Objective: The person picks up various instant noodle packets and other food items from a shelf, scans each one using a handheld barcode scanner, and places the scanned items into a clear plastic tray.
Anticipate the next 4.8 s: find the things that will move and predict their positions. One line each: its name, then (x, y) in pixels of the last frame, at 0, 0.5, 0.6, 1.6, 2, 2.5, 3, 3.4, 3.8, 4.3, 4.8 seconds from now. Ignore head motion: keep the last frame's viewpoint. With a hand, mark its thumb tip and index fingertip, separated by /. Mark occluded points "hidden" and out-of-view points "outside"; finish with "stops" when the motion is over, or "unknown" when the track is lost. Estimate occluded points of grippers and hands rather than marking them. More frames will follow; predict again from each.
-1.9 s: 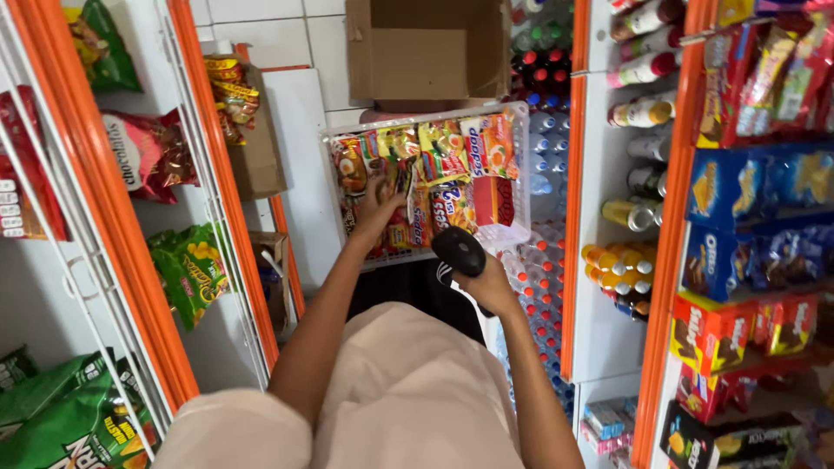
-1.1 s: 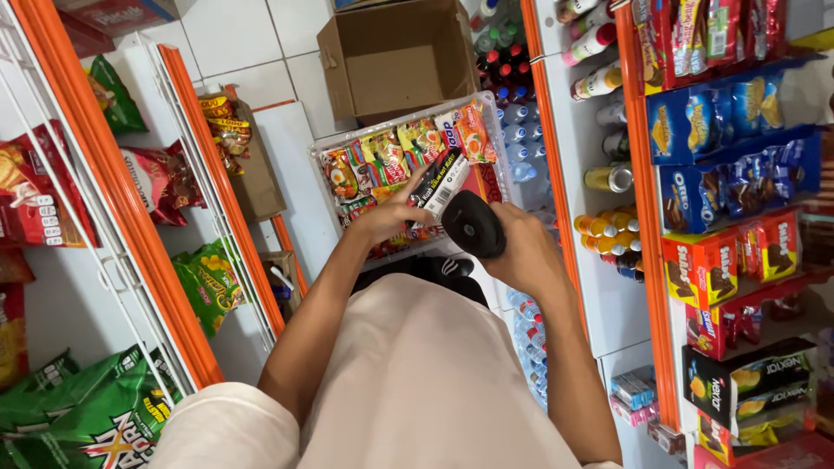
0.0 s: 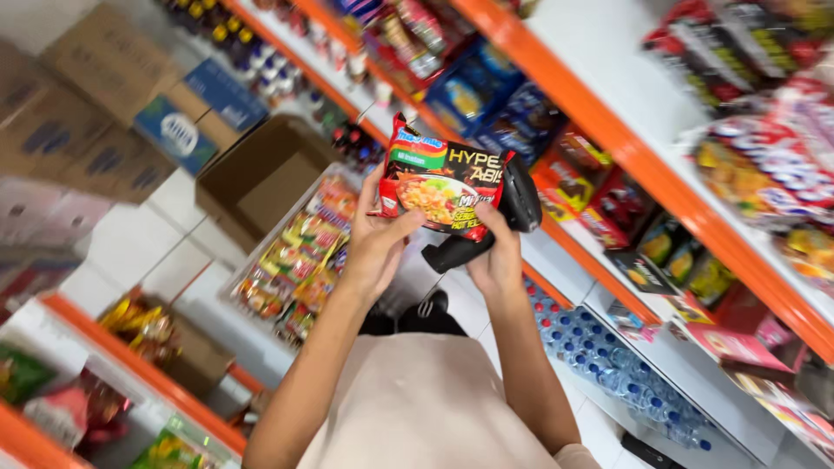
black handheld barcode scanner: (517, 198) (670, 188) (671, 189) (578, 166) (523, 169) (388, 256) (377, 281) (376, 278) (383, 277) (391, 269) (468, 209)
black and red Hype Abis noodle packet: (443, 182) outside outside outside outside stops
black and red Hype Abis noodle packet: hidden hidden hidden hidden hidden (261, 303) (261, 303) (271, 296) (294, 312) (279, 301) (413, 243)
left hand: (423, 217)/(399, 158) outside outside outside (612, 20)/outside (314, 288)/(303, 282) (300, 292)/(276, 275) (302, 301)/(280, 287) (316, 308)/(301, 301) (322, 300)/(322, 291) (409, 281)/(407, 248)
right hand: (481, 207)/(477, 183) (624, 177)/(638, 170) (623, 180)/(637, 173) (543, 170)/(549, 163) (488, 180)/(494, 169) (386, 276)/(390, 264) (376, 297)/(376, 279) (373, 297)/(375, 280) (380, 297)/(381, 285) (381, 279)/(384, 282) (454, 220)/(437, 214)

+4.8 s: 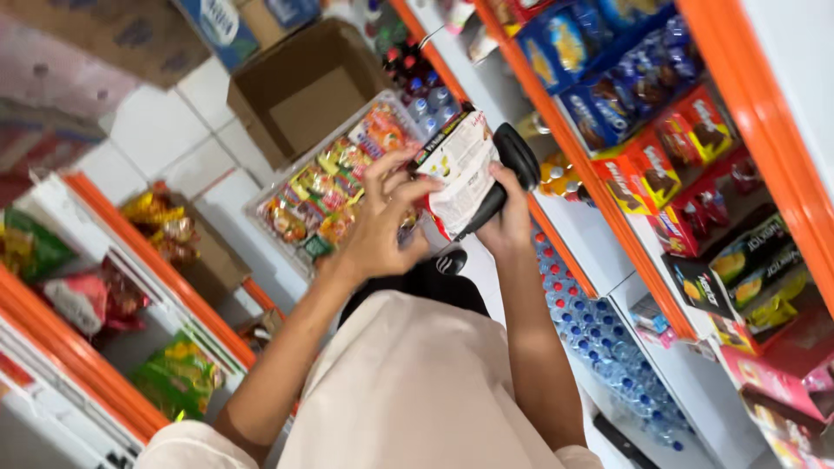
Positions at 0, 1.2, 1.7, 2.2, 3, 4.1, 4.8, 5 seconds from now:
black handheld barcode scanner: (513, 159) (675, 176) (641, 213) outside outside outside outside outside
black and red Hype Abis noodle packet: (456, 169) outside outside outside outside outside outside outside
left hand: (425, 224)/(434, 185) (657, 159)/(674, 68) (758, 43)/outside outside outside outside outside outside
right hand: (493, 168)/(475, 156) (613, 188)/(639, 162) (772, 121)/(726, 88) outside outside outside outside outside

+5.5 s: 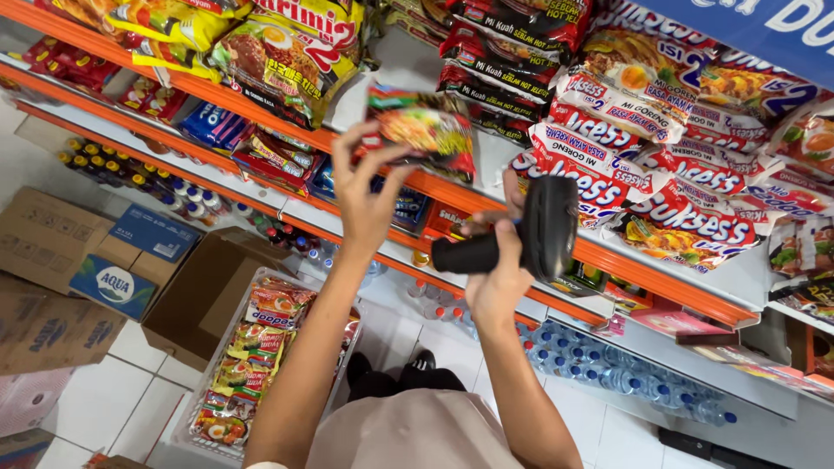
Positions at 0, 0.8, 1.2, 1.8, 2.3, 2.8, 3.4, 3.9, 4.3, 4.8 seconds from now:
black handheld barcode scanner: (545, 231) (382, 304) (320, 375) (327, 375) (327, 384) (364, 375) (419, 382) (348, 404) (322, 439) (366, 423)
black and red Hype Abis noodle packet: (420, 133) (493, 228) stops
white and red Sukses's noodle packet: (314, 357) (314, 357) (314, 357) (314, 357) (314, 357) (314, 357) (342, 379) (320, 404) (314, 394) (334, 363)
left hand: (406, 163)/(396, 144) (332, 296)/(331, 289) (277, 422)/(265, 427) (258, 397)/(226, 421) (288, 394)/(236, 412) (324, 370)/(289, 369) (358, 372)/(324, 379) (291, 422)/(306, 400) (302, 430)/(280, 385) (317, 379)/(315, 334)
right hand: (504, 226)/(520, 195) (368, 330)/(368, 316) (319, 394)/(323, 378) (327, 395)/(331, 381) (328, 402)/(329, 383) (361, 394)/(367, 384) (411, 399)/(415, 394) (355, 427)/(346, 404) (338, 458)/(329, 433) (377, 439)/(376, 424)

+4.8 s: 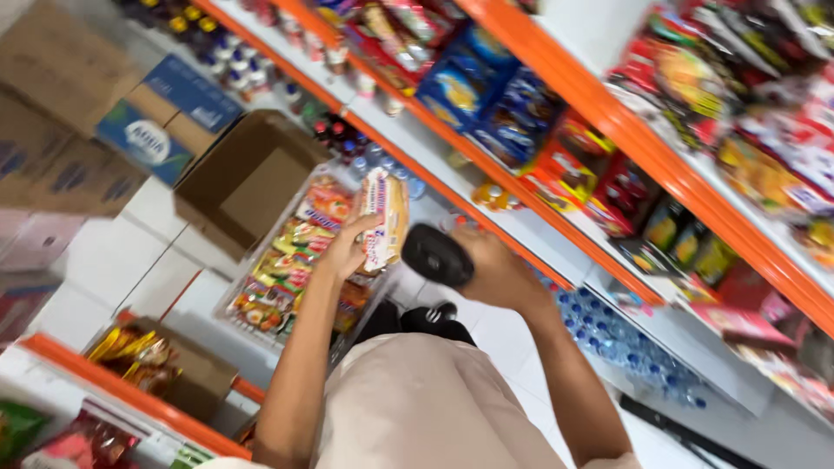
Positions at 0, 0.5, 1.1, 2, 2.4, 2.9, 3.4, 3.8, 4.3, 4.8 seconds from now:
black handheld barcode scanner: (437, 255) (587, 265) outside outside (753, 221) (451, 269) (429, 278) (433, 275) (435, 275) (441, 270)
white and red Sukses's noodle packet: (380, 219) (555, 255) outside outside outside stops
white and red Sukses's noodle packet: hidden (366, 269) (366, 269) (366, 269) (366, 269) (366, 269) (366, 269) (366, 269) (366, 269) (348, 272)
left hand: (379, 217)/(372, 183) (536, 298)/(600, 228) outside outside (748, 195)/(791, 177) (393, 300)/(391, 289) (368, 226)/(329, 207) (343, 203)/(307, 220) (394, 275)/(388, 266) (389, 273)/(390, 267)
right hand: (444, 272)/(448, 257) (556, 268)/(567, 244) outside outside (709, 227)/(709, 227) (443, 289)/(448, 284) (418, 297)/(426, 296) (422, 295)/(429, 296) (424, 293)/(430, 296) (429, 289)/(434, 292)

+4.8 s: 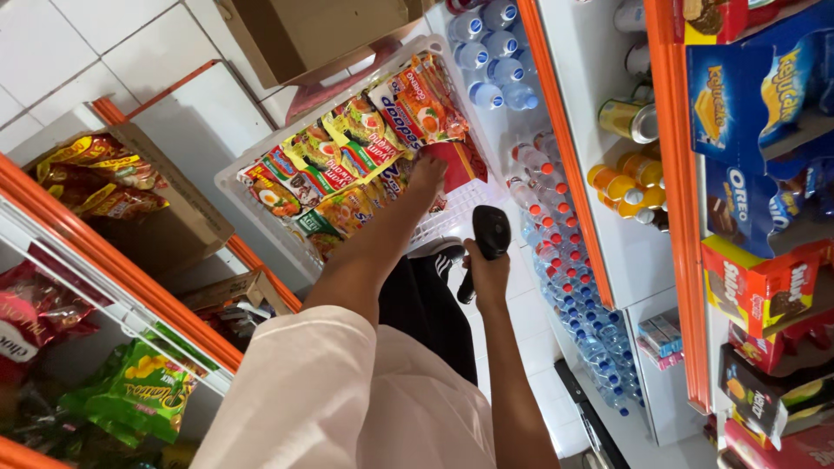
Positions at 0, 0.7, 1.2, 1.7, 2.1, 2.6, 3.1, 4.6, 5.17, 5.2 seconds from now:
black handheld barcode scanner: (490, 232) (560, 250) (635, 362) outside outside outside outside outside (525, 327) (517, 322)
white and red Sukses's noodle packet: (397, 180) (525, 252) (648, 455) outside outside outside outside outside stops
left hand: (433, 186)/(438, 180) (495, 237)/(479, 178) (609, 335)/(595, 267) (651, 365)/(676, 389) (658, 378)/(688, 409) outside outside outside (431, 264)/(430, 253) (424, 258)/(422, 248)
right hand: (466, 242)/(468, 247) (535, 253)/(546, 238) (610, 364)/(608, 342) outside outside outside outside outside (497, 340)/(503, 332) (490, 336)/(495, 329)

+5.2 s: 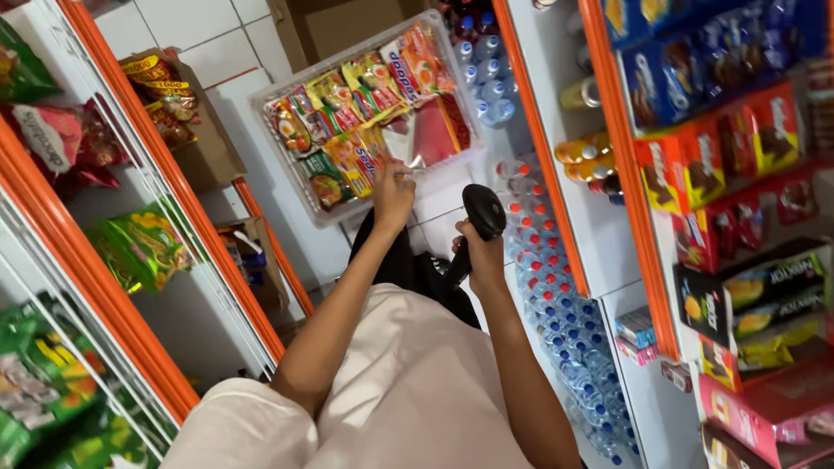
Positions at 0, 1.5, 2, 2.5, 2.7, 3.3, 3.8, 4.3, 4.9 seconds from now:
black handheld barcode scanner: (482, 212) (469, 156) (529, 167) (517, 246) (519, 282) (602, 421) outside outside outside
white and orange Mie Sedaap noodle packet: (417, 63) (419, 107) (475, 131) (538, 178) (556, 207) (676, 332) outside outside outside
left hand: (408, 184)/(406, 173) (404, 116)/(399, 89) (456, 175)/(461, 105) (490, 229)/(526, 138) (503, 252)/(552, 158) (592, 348)/(681, 298) outside outside outside
right hand: (459, 225)/(464, 222) (444, 166)/(449, 163) (503, 173)/(512, 168) (508, 277)/(524, 243) (515, 315)/(527, 279) (569, 427)/(605, 422) outside outside outside

